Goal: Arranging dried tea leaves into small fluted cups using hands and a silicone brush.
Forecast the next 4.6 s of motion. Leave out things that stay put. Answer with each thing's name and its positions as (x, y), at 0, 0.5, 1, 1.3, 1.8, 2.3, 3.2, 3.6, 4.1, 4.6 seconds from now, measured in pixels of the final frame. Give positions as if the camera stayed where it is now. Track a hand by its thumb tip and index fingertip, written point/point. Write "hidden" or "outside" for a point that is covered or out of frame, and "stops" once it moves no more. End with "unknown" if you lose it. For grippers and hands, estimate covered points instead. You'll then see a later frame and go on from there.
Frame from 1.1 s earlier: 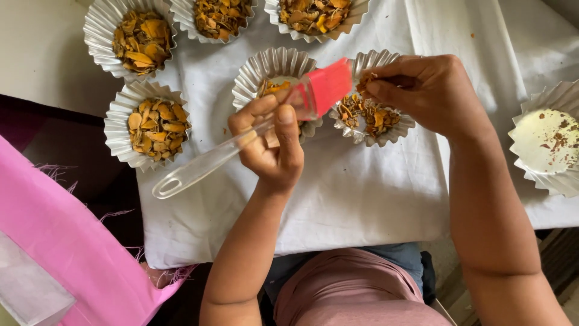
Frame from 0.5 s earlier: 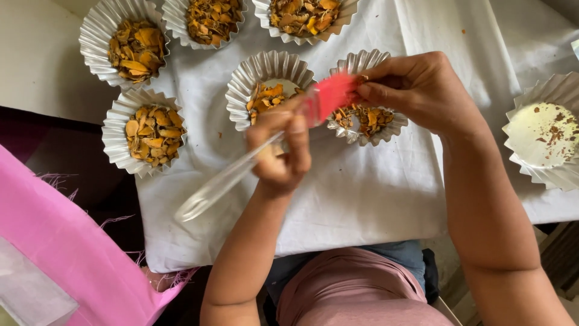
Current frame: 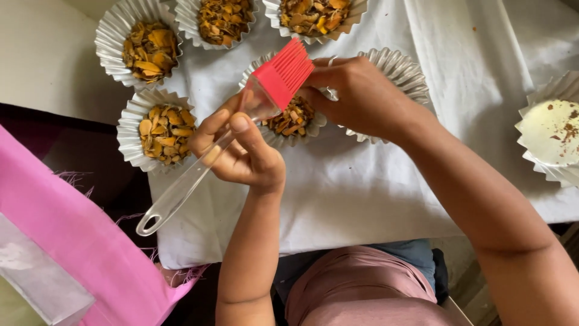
red silicone brush with clear handle: (231, 132) (241, 133) (240, 132) (245, 131) (249, 131) (252, 129) (269, 142) (225, 134) (224, 133) (240, 134)
pinch of dried orange-brown leaves: hidden hidden hidden hidden hidden (363, 93) (376, 86) hidden hidden hidden
left hand: (236, 121)/(223, 115) (255, 116)/(240, 112) (258, 113)/(242, 110) (263, 113)/(247, 108) (269, 112)/(253, 106) (275, 110)/(259, 103) (290, 126)/(271, 118) (229, 124)/(215, 118) (237, 117)/(221, 111) (257, 115)/(241, 110)
right hand: (302, 94)/(296, 94) (357, 125)/(360, 88) (345, 112)/(350, 97) (353, 108)/(361, 107) (357, 104)/(365, 109) (371, 91)/(367, 83) (389, 92)/(379, 76) (311, 92)/(290, 90) (364, 91)/(355, 78) (372, 105)/(368, 102)

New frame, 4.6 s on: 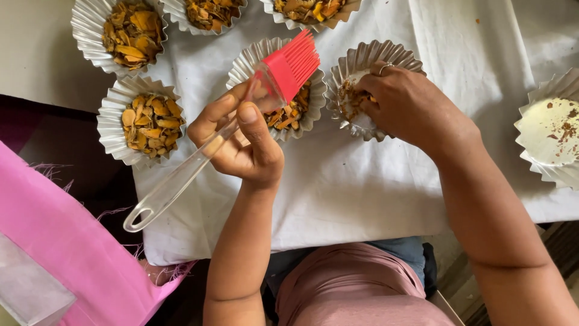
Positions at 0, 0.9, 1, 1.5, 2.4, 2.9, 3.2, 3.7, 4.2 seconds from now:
red silicone brush with clear handle: (228, 129) (276, 124) (284, 130) (193, 121) (212, 120) (213, 119) (218, 119) (229, 120) (287, 124)
pinch of dried orange-brown leaves: hidden hidden hidden hidden hidden hidden hidden (363, 93) (382, 78)
left hand: (246, 109)/(229, 102) (312, 110)/(298, 98) (314, 118)/(299, 106) (199, 106)/(184, 102) (230, 99)/(213, 95) (232, 98)/(216, 94) (238, 99)/(222, 93) (253, 99)/(236, 92) (316, 112)/(302, 100)
right hand: (369, 99)/(365, 96) (384, 79)/(380, 65) (383, 79)/(377, 61) (334, 61)/(335, 51) (370, 115)/(389, 103) (369, 98)/(369, 98) (368, 94)/(365, 98) (372, 92)/(365, 90) (389, 89)/(386, 75)

